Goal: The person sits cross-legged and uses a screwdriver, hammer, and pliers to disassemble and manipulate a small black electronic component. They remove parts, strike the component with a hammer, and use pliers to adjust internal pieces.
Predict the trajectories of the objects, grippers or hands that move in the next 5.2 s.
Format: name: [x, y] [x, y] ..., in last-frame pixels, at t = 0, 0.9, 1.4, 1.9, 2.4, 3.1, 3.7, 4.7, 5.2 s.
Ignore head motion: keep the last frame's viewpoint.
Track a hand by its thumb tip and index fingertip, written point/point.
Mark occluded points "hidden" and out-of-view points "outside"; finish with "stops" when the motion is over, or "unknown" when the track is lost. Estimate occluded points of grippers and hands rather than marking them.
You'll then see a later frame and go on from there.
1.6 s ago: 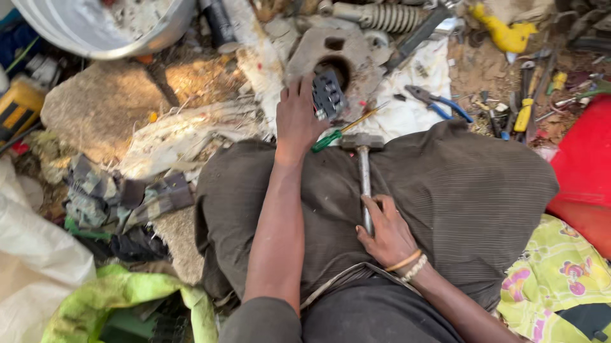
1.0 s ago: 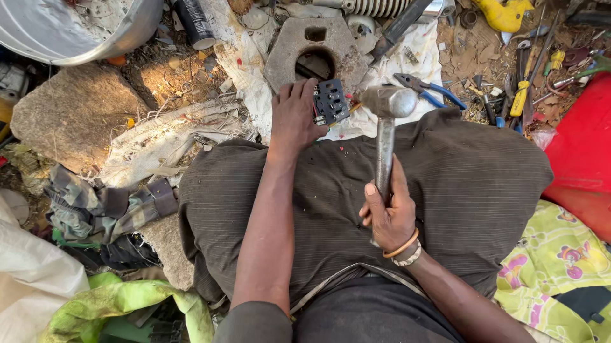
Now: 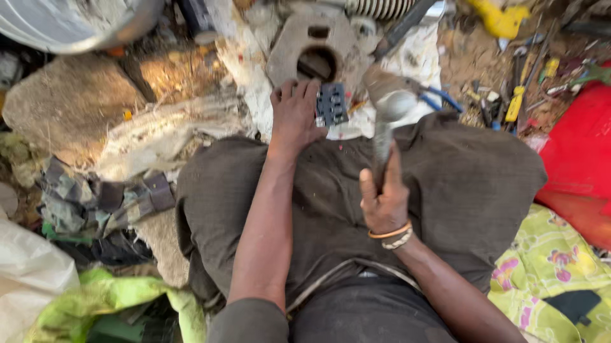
steel hammer: [384, 133] [357, 170] [348, 170] stops
black plastic component casing: [330, 105] [330, 110] [332, 106] [295, 114] [245, 125] stops
small metal contact assembly: hidden hidden hidden [360, 98] [352, 110] [363, 109] [353, 115] [357, 105] [309, 101]
left hand: [320, 130]/[316, 81] [326, 134]/[324, 83] [322, 131]/[324, 84] [299, 125]/[287, 85] [341, 104]/[343, 99] [358, 105]/[356, 99] [350, 105]/[344, 98] [345, 108]/[338, 102] [305, 107]/[301, 99]
right hand: [364, 169]/[391, 137] [353, 184]/[351, 180] [351, 111]/[337, 85] [364, 104]/[367, 98] [370, 112]/[365, 108] [356, 119]/[362, 103] [357, 124]/[356, 112] [367, 109]/[368, 97] [343, 175]/[358, 153]

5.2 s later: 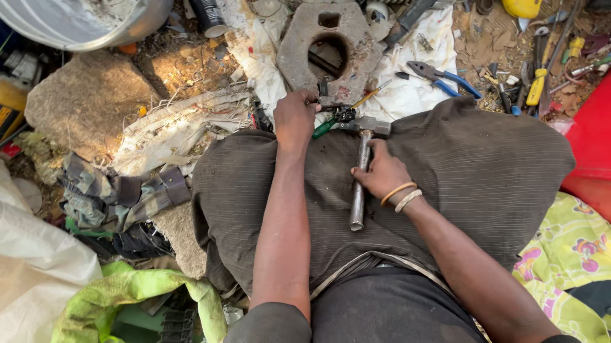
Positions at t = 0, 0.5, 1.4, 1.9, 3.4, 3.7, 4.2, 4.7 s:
steel hammer: [363, 163] [392, 145] [332, 94] [326, 89] [322, 92] [318, 103] [310, 91] [313, 80]
small metal contact assembly: [322, 95] [300, 80] [293, 78] [295, 74] [292, 80] [289, 87] [292, 84] [295, 80]
left hand: [318, 101]/[313, 93] [290, 89]/[290, 81] [287, 85]/[280, 80] [287, 86]/[275, 84] [285, 87]/[274, 88] [283, 88]/[272, 87] [283, 87]/[271, 86] [285, 81]/[265, 82]
right hand: [355, 169]/[371, 147] [383, 153]/[389, 131] [335, 129]/[354, 87] [331, 121]/[345, 80] [327, 114]/[338, 79] [324, 114]/[336, 78] [317, 112]/[323, 77] [322, 109]/[331, 72]

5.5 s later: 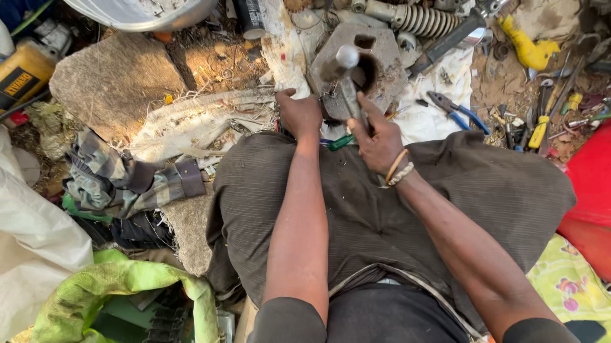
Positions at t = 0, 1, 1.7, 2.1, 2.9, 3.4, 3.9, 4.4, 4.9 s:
steel hammer: [351, 97] [372, 111] [388, 153] [386, 163] stops
small metal contact assembly: [329, 92] [329, 92] [366, 95] [398, 157] [403, 134] [409, 134] [406, 139] [410, 133] [400, 134]
left hand: [311, 93]/[290, 88] [313, 91]/[295, 84] [350, 102]/[347, 98] [399, 148]/[394, 129] [402, 138]/[407, 124] [412, 139]/[411, 122] [390, 124]/[406, 132] [406, 140]/[411, 124] [399, 142]/[398, 130]
right hand: [350, 121]/[361, 91] [365, 136]/[383, 106] [395, 149]/[403, 130] [405, 154]/[404, 132] [408, 153]/[402, 149] [418, 151]/[408, 149] [414, 156]/[404, 155] [437, 145]/[415, 152] [402, 145]/[406, 138]

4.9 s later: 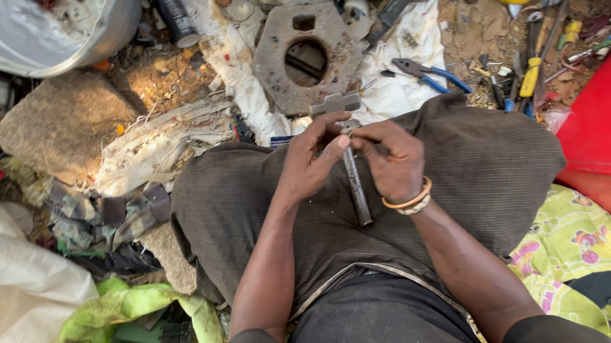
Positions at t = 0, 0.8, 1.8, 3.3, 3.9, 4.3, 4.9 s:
blue-handled pliers: [428, 74] [428, 74] [429, 73] [374, 141] [375, 135] [374, 125] [383, 100]
small metal contact assembly: [348, 130] [342, 130] [327, 99] [333, 116] [331, 117] [330, 107] [337, 93]
left hand: [348, 139]/[347, 124] [341, 124]/[343, 129] [308, 101]/[316, 89] [325, 127]/[335, 117] [327, 128]/[331, 111] [335, 119]/[319, 123] [340, 114]/[339, 117]
right hand: [355, 139]/[358, 131] [341, 145]/[346, 139] [426, 83]/[436, 63] [374, 157]/[368, 142] [370, 148]/[380, 140] [381, 133]/[390, 118] [398, 109]/[396, 102]

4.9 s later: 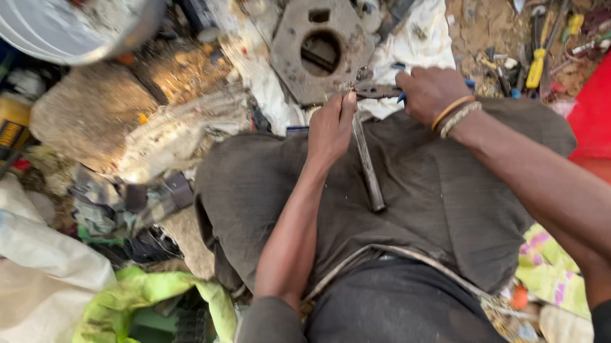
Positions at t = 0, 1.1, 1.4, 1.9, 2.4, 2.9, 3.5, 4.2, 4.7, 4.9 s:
blue-handled pliers: [391, 92] [424, 134] [422, 124] [409, 127] [415, 108] [413, 108] [405, 133] [408, 79] stops
small metal contact assembly: [348, 88] [379, 126] [378, 124] [371, 122] [377, 125] [374, 124] [342, 98] [360, 108] [358, 110] [361, 113]
left hand: [352, 104]/[350, 110] [371, 127]/[369, 116] [373, 129]/[367, 116] [363, 129]/[360, 117] [365, 130]/[363, 119] [367, 136]/[362, 124] [327, 105]/[338, 101] [352, 122]/[351, 99] [351, 120]/[347, 94] [354, 122]/[355, 101]
right hand: [405, 103]/[404, 96] [383, 134]/[393, 123] [386, 130]/[397, 120] [378, 133]/[391, 122] [395, 124]/[396, 116] [387, 130]/[396, 114] [375, 129]/[392, 100] [381, 109]/[368, 117] [375, 124]/[369, 120] [369, 131]/[371, 123]

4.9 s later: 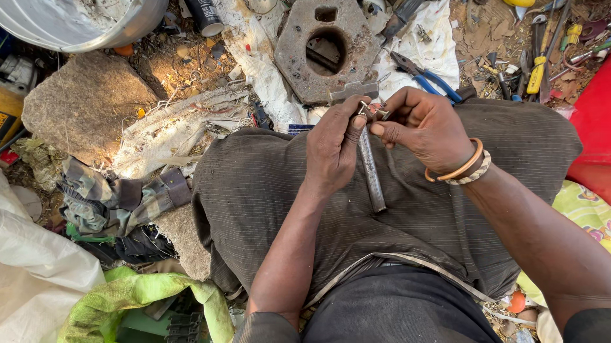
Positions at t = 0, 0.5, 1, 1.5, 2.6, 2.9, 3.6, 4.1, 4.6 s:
left hand: [365, 120]/[366, 97] [363, 122]/[372, 103] [364, 124]/[378, 106] [368, 123]/[371, 109] [361, 115]/[372, 110] [362, 116]/[371, 111] [362, 109]/[367, 105] [365, 113]/[375, 110] [376, 119]/[385, 111]
right hand: [378, 130]/[380, 121] [382, 123]/[378, 113] [391, 113]/[383, 108] [393, 119]/[391, 117] [386, 127]/[385, 124] [392, 133]/[386, 117] [380, 137]/[388, 128] [383, 116]/[379, 123] [394, 110]/[382, 115]

